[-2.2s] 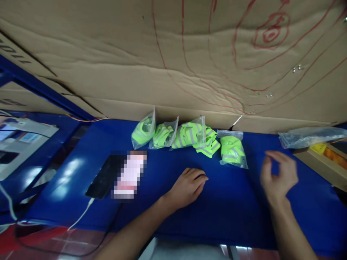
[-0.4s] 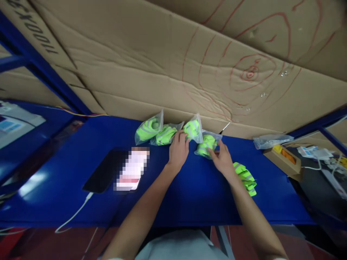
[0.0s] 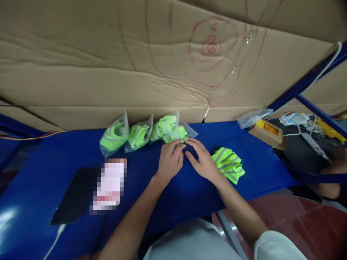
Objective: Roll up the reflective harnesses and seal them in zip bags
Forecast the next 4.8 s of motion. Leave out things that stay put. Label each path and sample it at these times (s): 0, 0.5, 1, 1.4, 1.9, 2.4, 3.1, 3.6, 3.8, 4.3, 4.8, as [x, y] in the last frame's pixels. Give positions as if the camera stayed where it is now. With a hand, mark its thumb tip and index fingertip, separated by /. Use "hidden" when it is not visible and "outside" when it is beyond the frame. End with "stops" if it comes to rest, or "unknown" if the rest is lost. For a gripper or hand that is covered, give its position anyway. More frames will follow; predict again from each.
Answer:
neon green reflective harness: [229, 164] [219, 160] [205, 161] [209, 160] [209, 161] [209, 160] [213, 162] [211, 164] [210, 167] [183, 171] [185, 173]
left hand: [180, 150]/[185, 146] [184, 156]/[188, 158] [184, 158]/[188, 158] [183, 157]/[187, 157] [184, 157]/[189, 157] [186, 158]/[190, 159] [192, 161]/[197, 163] [193, 163]/[196, 165] [193, 166]/[198, 165] [178, 172]/[178, 168] [184, 170]/[188, 160]
right hand: [186, 152]/[184, 142] [214, 172]/[215, 157] [204, 174]/[204, 160] [208, 172]/[209, 157] [207, 172]/[209, 160] [207, 172]/[209, 162] [207, 175]/[208, 164] [207, 175]/[208, 166] [206, 176]/[209, 165] [187, 174]/[182, 162] [188, 174]/[184, 164]

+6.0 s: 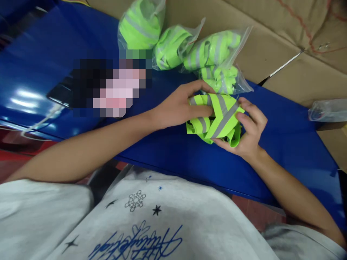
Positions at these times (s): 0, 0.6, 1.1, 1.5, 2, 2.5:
neon green reflective harness: [216, 118] [226, 121] [217, 118] [221, 130] [218, 137] [218, 142]
left hand: [213, 111]/[215, 98] [223, 112]/[217, 94] [210, 79]/[202, 113] [209, 145]/[213, 140] [223, 128]/[217, 128] [218, 126]/[222, 120]
right hand: [212, 141]/[241, 114] [238, 117]/[236, 118] [234, 124]/[240, 107] [246, 108]/[243, 104] [244, 120]/[237, 112] [245, 119]/[238, 112]

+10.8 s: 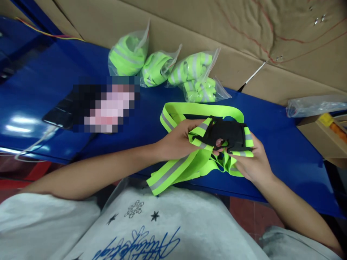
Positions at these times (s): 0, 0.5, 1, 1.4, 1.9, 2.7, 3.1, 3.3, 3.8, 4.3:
neon green reflective harness: [209, 143] [202, 138] [203, 140] [204, 153] [207, 150] [209, 148] [206, 149] [206, 148] [225, 142] [218, 144]
left hand: [221, 152]/[218, 143] [221, 145]/[219, 132] [223, 163]/[220, 134] [221, 159]/[225, 149] [222, 167]/[221, 160] [221, 165]/[221, 164] [216, 169]/[214, 170] [214, 172]/[219, 165] [211, 163]/[224, 152] [212, 159]/[209, 157]
right hand: [224, 149]/[225, 131] [209, 139]/[203, 122] unknown

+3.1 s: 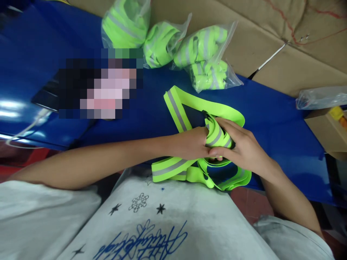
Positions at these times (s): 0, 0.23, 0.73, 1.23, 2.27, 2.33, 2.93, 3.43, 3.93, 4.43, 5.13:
neon green reflective harness: [216, 139] [217, 138] [237, 132] [231, 134] [272, 122] [272, 122] [234, 147] [219, 139] [249, 128] [223, 138] [228, 135]
left hand: [226, 159]/[223, 160] [225, 162]/[230, 155] [221, 154]/[235, 142] [222, 149]/[218, 147] [217, 150]/[228, 146] [215, 151]/[226, 148] [215, 168]/[213, 166] [220, 160]/[214, 156] [219, 167]/[230, 165] [225, 165]/[228, 162] [220, 170]/[224, 163]
right hand: [208, 155]/[209, 118] [211, 144]/[215, 116] unknown

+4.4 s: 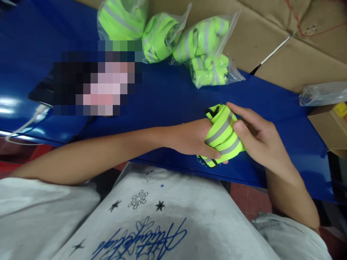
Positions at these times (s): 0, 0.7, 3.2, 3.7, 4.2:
neon green reflective harness: [223, 134] [228, 132] [248, 126] [248, 136] [248, 135]
left hand: [225, 162]/[228, 159] [220, 167]/[224, 160] [204, 162]/[226, 139] [235, 173]/[248, 145] [228, 184]/[230, 173]
right hand: [229, 128]/[224, 106] [218, 144]/[228, 105] [280, 107]/[284, 93] unknown

